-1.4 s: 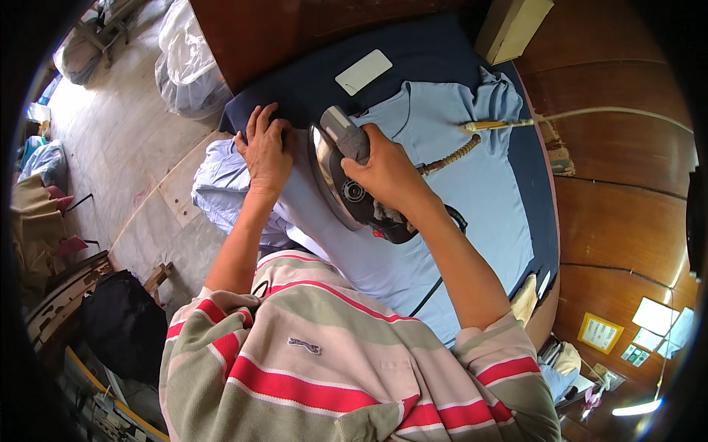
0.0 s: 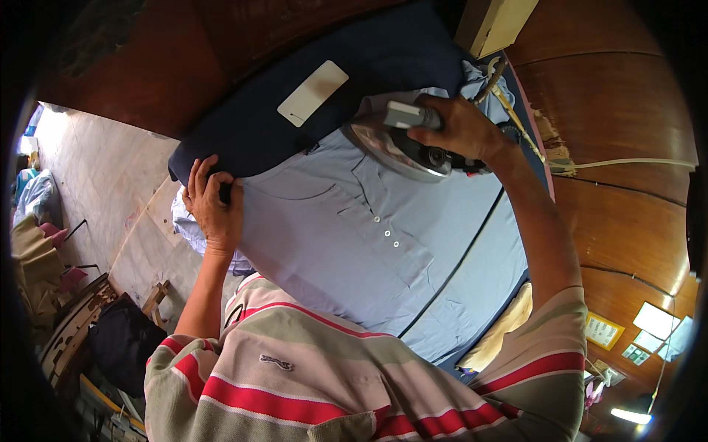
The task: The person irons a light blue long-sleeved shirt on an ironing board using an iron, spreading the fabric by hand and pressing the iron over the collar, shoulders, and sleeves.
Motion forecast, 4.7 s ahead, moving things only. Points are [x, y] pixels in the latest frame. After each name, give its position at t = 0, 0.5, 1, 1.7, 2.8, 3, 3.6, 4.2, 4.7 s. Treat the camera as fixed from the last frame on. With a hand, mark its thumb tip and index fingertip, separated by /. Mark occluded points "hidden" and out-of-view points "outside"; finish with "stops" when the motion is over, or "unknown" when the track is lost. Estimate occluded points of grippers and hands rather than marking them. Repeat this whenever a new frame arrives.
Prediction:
grey and black steam iron: [412, 144] [379, 148] [369, 160] [437, 174] [520, 335] [525, 341] stops
light blue shirt: [404, 252] [404, 252] [404, 252] [404, 252] [404, 252] [410, 239] [416, 237] [430, 248] [421, 243]
left hand: [235, 182]/[229, 181] [232, 181]/[228, 180] [232, 180]/[227, 178] [229, 176]/[222, 167] [387, 65]/[383, 43] [426, 71]/[415, 48] [460, 38]/[456, 43] [348, 234]/[363, 215] [295, 231]/[287, 208]
right hand: [411, 134]/[413, 108] [379, 156]/[370, 123] [373, 169]/[366, 140] [436, 170]/[442, 139] [533, 317]/[549, 314] [513, 274]/[521, 270] [542, 251]/[541, 251] [446, 351]/[456, 352] [420, 357]/[425, 359]

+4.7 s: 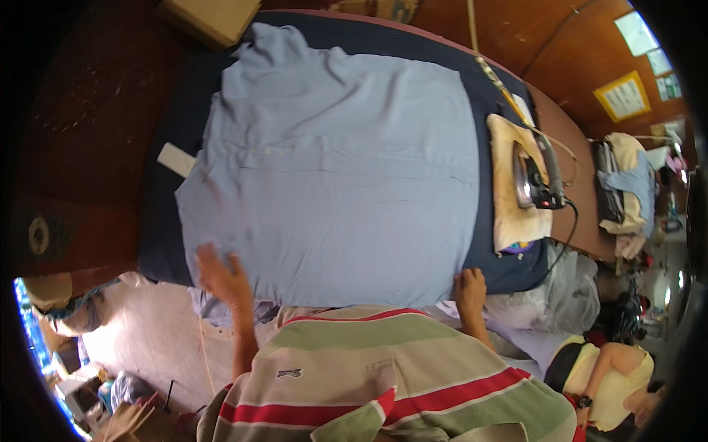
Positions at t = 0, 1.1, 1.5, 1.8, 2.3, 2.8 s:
light blue shirt: [337, 182] [328, 188] [336, 173] [329, 177] [342, 177] [325, 174]
left hand: [229, 253]/[210, 243] [181, 199]/[173, 199] [207, 114]/[200, 104] [189, 126]/[189, 119] [316, 57]/[322, 48] [262, 94]/[253, 69]
right hand: [455, 277]/[463, 275] [480, 170]/[484, 167] [450, 144]/[458, 133] [450, 146]/[458, 136] [453, 82]/[450, 74] [450, 86]/[450, 71]

